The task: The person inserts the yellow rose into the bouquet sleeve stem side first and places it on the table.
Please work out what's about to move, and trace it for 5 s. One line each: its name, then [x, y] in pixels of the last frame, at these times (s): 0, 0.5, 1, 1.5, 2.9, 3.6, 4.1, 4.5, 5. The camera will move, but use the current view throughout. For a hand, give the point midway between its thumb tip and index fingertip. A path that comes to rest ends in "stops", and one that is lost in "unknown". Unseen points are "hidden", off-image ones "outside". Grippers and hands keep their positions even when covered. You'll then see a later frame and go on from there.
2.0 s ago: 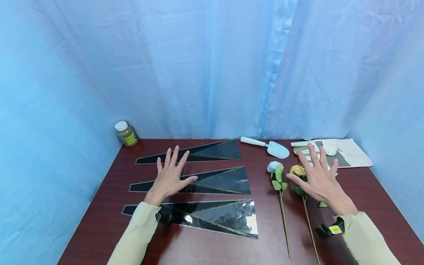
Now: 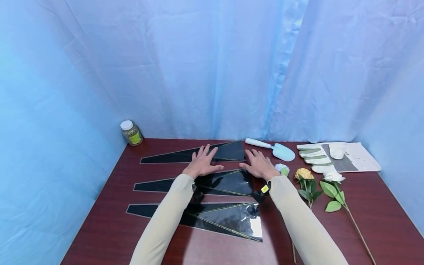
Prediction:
right hand: [247, 156] [246, 154] [247, 154] [244, 152] [244, 141] [239, 141] [238, 143] [236, 145] [232, 147]

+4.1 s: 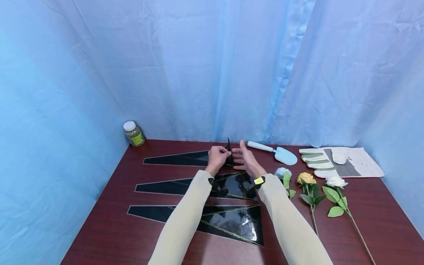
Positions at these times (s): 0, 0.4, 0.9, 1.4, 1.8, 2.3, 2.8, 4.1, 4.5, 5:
right hand: [240, 145] [238, 147] [234, 149] [240, 147] [243, 151] [243, 152] [243, 156] [247, 144] [270, 144] [296, 168]

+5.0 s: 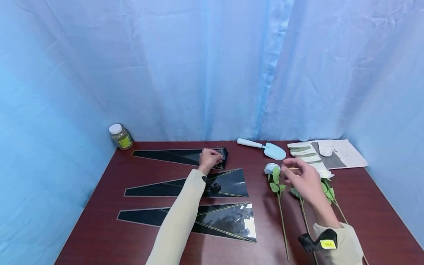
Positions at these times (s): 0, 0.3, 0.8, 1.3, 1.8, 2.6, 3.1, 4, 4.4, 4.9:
light blue rose: [278, 194] [278, 194] [278, 194] [278, 194] [279, 193] [280, 183] [283, 163] [286, 151] [289, 149] [285, 144]
right hand: [284, 163] [289, 179] [287, 196] [282, 206] [282, 209] [281, 197] [280, 179] [276, 160] [274, 155] [270, 148]

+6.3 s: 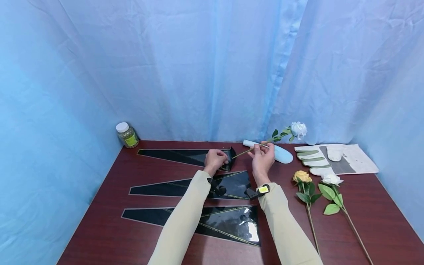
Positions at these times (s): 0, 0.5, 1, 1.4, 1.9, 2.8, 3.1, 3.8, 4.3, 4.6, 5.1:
light blue rose: [270, 141] [268, 144] [261, 146] [262, 146] [261, 149] [248, 149] [249, 150] [246, 150] stops
left hand: [230, 157] [232, 153] [236, 152] [235, 151] [236, 151] [241, 148] [241, 149] [243, 147] stops
right hand: [261, 143] [259, 145] [253, 148] [259, 146] [265, 146] [252, 148] stops

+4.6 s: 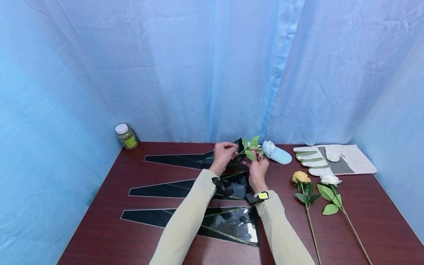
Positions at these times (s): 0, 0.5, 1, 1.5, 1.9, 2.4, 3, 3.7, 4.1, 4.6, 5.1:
left hand: [241, 147] [242, 146] [244, 147] [244, 146] [246, 147] [246, 143] [237, 150] [236, 154] stops
right hand: [255, 149] [253, 149] [252, 149] [255, 149] [251, 149] [252, 150] [252, 150] [254, 151] [257, 147] [261, 145] [264, 144]

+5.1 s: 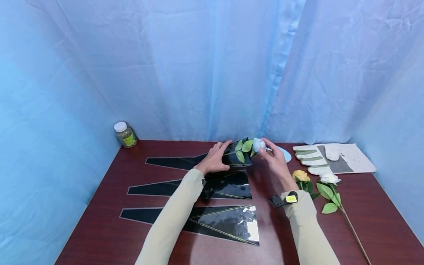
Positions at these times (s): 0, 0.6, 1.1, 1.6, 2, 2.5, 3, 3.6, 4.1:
light blue rose: [237, 152] [234, 152] [232, 153] [232, 153] [231, 154] [230, 154] [228, 154] stops
right hand: [264, 143] [259, 144] [256, 147] [256, 147] [256, 148] [255, 148] [251, 150] [244, 154] [243, 155]

